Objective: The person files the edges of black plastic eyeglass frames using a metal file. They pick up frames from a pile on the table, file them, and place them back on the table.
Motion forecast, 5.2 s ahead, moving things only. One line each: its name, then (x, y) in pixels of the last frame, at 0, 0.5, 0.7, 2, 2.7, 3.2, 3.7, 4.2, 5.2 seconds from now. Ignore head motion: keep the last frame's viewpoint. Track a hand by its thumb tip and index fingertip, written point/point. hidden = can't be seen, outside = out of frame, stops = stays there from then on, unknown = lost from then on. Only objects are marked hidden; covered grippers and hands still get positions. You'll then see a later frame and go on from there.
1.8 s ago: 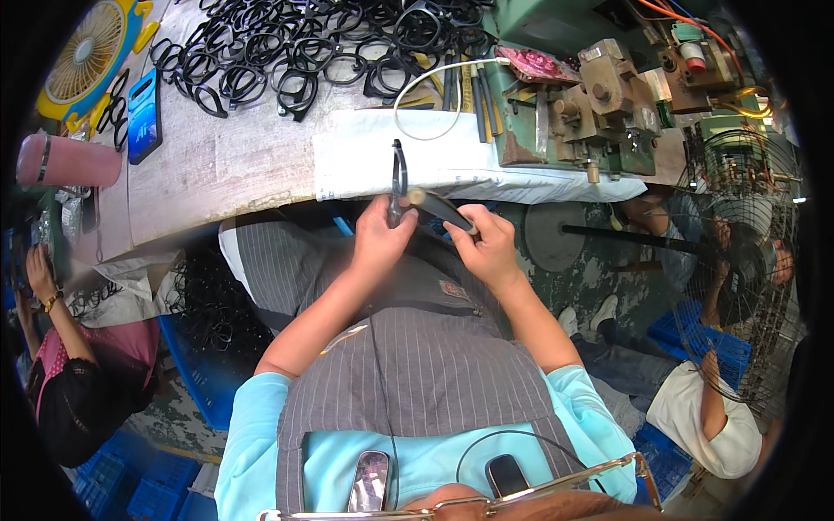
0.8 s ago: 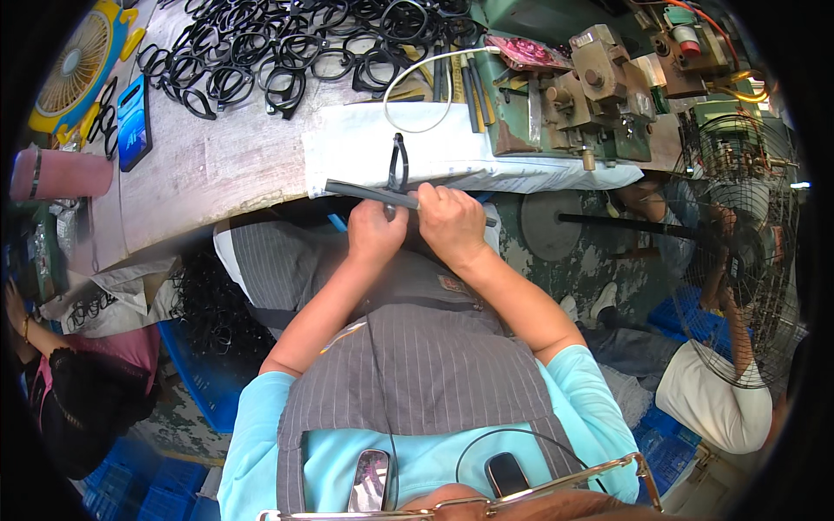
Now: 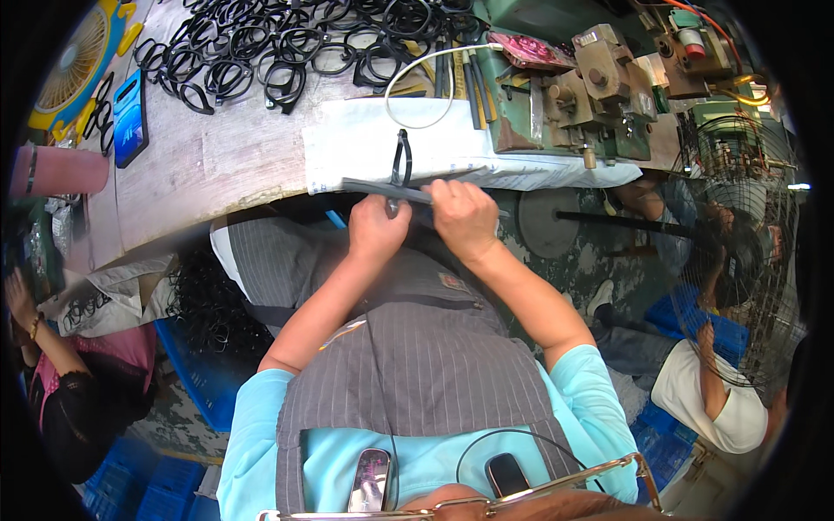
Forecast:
gray hand file: (410, 195) (401, 198) (414, 199) (470, 211) (414, 197) (415, 193) (407, 199) (448, 209) (432, 222)
left hand: (402, 200)/(391, 204) (399, 199)/(389, 203) (399, 199)/(388, 204) (402, 202)/(389, 207) (396, 198)/(390, 199) (401, 201)/(395, 203) (400, 197)/(394, 203) (399, 198)/(389, 203) (424, 194)/(395, 195)
right hand: (435, 191)/(442, 199) (432, 193)/(443, 202) (437, 189)/(450, 199) (487, 225)/(495, 223) (436, 215)/(436, 191) (447, 207)/(440, 182) (443, 211)/(437, 189) (477, 226)/(474, 207) (451, 258)/(456, 239)

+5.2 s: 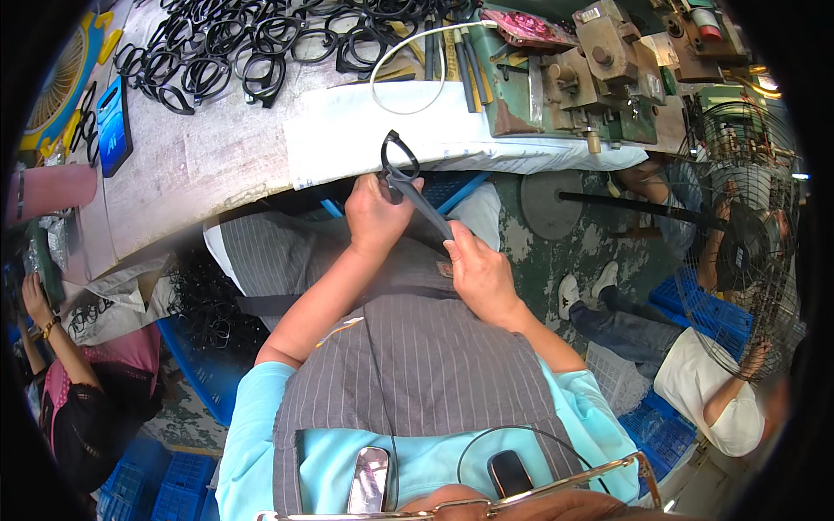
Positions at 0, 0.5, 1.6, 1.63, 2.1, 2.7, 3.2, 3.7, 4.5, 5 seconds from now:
gray hand file: (427, 211) (437, 221) (451, 214) (451, 212) (437, 224) (449, 228) (447, 223) (440, 218) (419, 216) (446, 202)
black eyeglass frame: (396, 168) (400, 169) (367, 169) (369, 172) hidden hidden hidden hidden hidden hidden
black eyeglass frame: hidden hidden hidden hidden hidden hidden (153, 53) (376, 173) (368, 166) (391, 165)
left hand: (419, 181)/(388, 183) (419, 182)/(388, 184) (411, 197)/(397, 179) (412, 198)/(398, 179) (386, 214)/(382, 192) (221, 53)/(238, 17) (164, 54)/(167, 46) (387, 209)/(386, 189) (400, 216)/(389, 188) (403, 214)/(392, 185)
right hand: (448, 249)/(453, 228) (458, 254)/(463, 231) (467, 248)/(471, 231) (467, 247)/(471, 230) (457, 252)/(459, 234) (463, 257)/(466, 240) (462, 255)/(464, 238) (454, 250)/(456, 233) (437, 241)/(439, 223) (458, 224)/(459, 202)

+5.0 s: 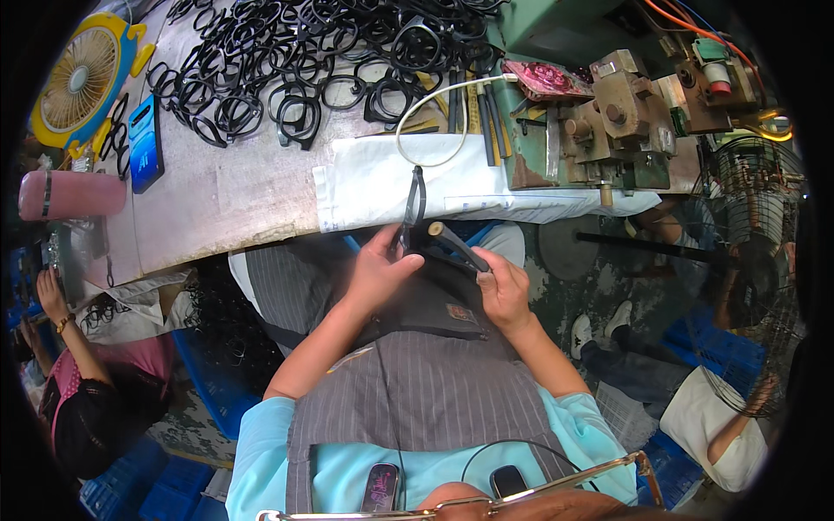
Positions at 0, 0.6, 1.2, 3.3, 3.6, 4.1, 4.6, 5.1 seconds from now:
gray hand file: (463, 250) (429, 234) (396, 227) (431, 241) (424, 225) (453, 259) (431, 254) (427, 245)
black eyeglass frame: (413, 211) (417, 214) (379, 205) (402, 199) (406, 197) (408, 206) stops
left hand: (421, 258)/(413, 229) (417, 255)/(412, 227) (384, 240)/(384, 217) (407, 237)/(403, 222) (407, 239)/(404, 226) (411, 249)/(410, 222) stops
right hand: (473, 272)/(475, 250) (451, 251)/(453, 229) (421, 259)/(432, 248) (456, 268)/(461, 243) (446, 254)/(451, 226) (488, 291)/(482, 259) (469, 286)/(439, 251) (473, 277)/(438, 243)

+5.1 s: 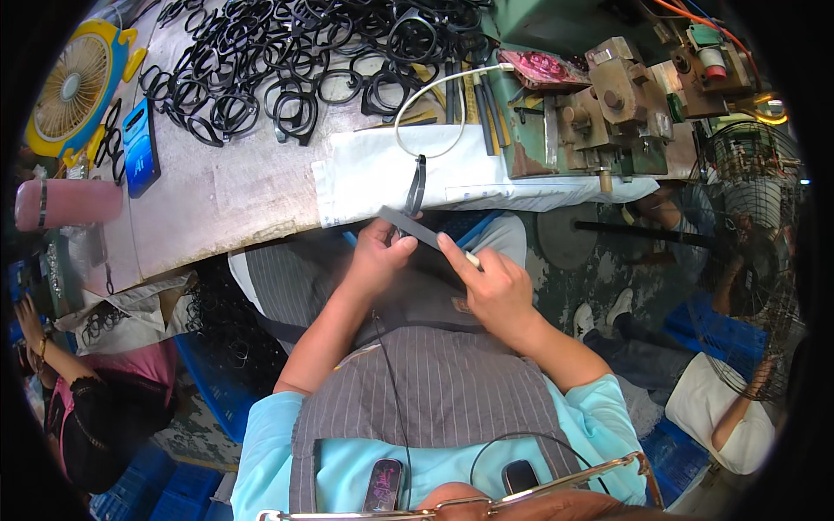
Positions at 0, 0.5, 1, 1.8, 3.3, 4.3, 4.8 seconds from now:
gray hand file: (429, 237) (423, 221) (418, 220) (440, 249) (444, 248) (407, 223) (425, 228)
left hand: (416, 238)/(417, 216) (417, 238)/(417, 214) (415, 237)/(417, 216) (428, 247)/(413, 213) (437, 249)/(414, 213) (412, 242)/(414, 211) (415, 236)/(413, 214)
right hand: (476, 268)/(440, 235) (475, 263)/(440, 229) (470, 256)/(435, 227) (471, 290)/(462, 251) (473, 299)/(467, 259) (435, 237)/(447, 237) (452, 239)/(456, 253)

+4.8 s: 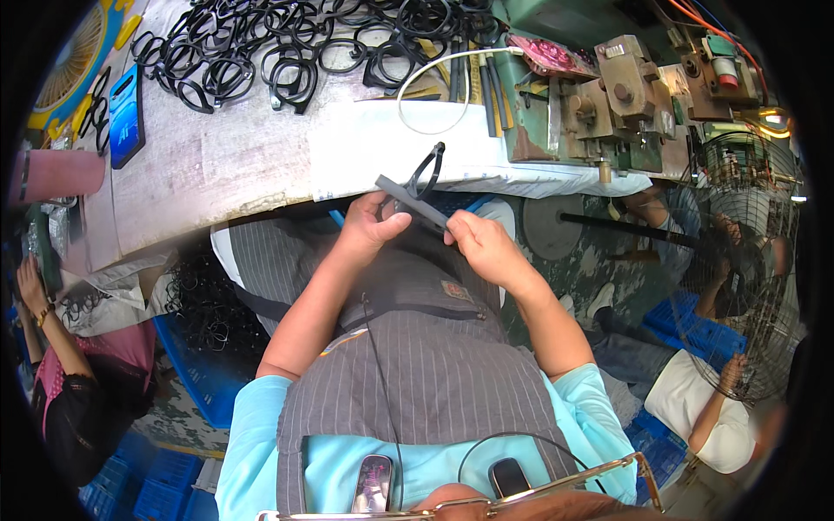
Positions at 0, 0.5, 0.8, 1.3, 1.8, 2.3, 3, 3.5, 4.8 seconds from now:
gray hand file: (420, 207) (412, 199) (411, 215) (410, 209) (416, 218) (408, 206) (405, 190) (408, 191) (452, 182)
left hand: (408, 215)/(406, 193) (406, 212)/(409, 194) (405, 213)/(408, 193) (403, 212)/(409, 193) (402, 213)/(408, 194) (404, 213)/(407, 191) (405, 210)/(407, 192) (407, 212)/(408, 186) (432, 221)/(421, 180)
right hand: (447, 219)/(450, 234) (442, 216)/(444, 230) (440, 233)/(445, 245) (436, 222)/(440, 237) (440, 232)/(442, 252) (430, 226)/(440, 236) (429, 216)/(443, 225) (429, 219)/(444, 225) (459, 218)/(434, 231)

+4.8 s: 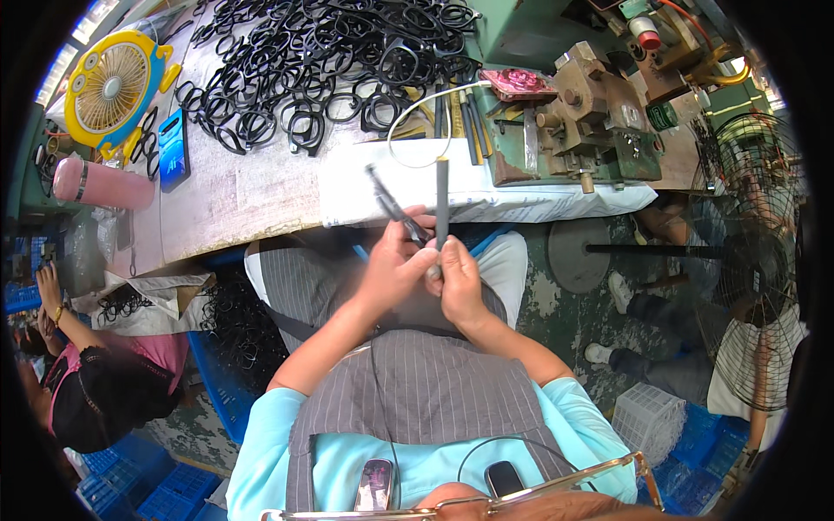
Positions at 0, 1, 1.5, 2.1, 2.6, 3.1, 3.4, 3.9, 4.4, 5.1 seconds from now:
gray hand file: (442, 208) (395, 230) (429, 245) (419, 229) (415, 225) (411, 220) (413, 227) (406, 229) (426, 252) (405, 224)
black eyeglass frame: (397, 208) (415, 215) (421, 216) stops
left hand: (424, 242)/(416, 208) (414, 235)/(409, 232) (414, 234)/(412, 230) (416, 235)/(410, 228) (418, 231)/(410, 230) (416, 232)/(410, 227) (417, 233)/(411, 228) (414, 229)/(409, 231) (413, 232)/(409, 230) (418, 236)/(412, 230)
right hand: (449, 240)/(429, 253) (416, 228)/(436, 234) (447, 261)/(461, 259) (440, 250)/(457, 247) (434, 246)/(452, 244) (429, 244)/(447, 242) (431, 249)/(450, 248) (426, 249)/(443, 247) (447, 265)/(463, 263) (426, 246)/(444, 246)

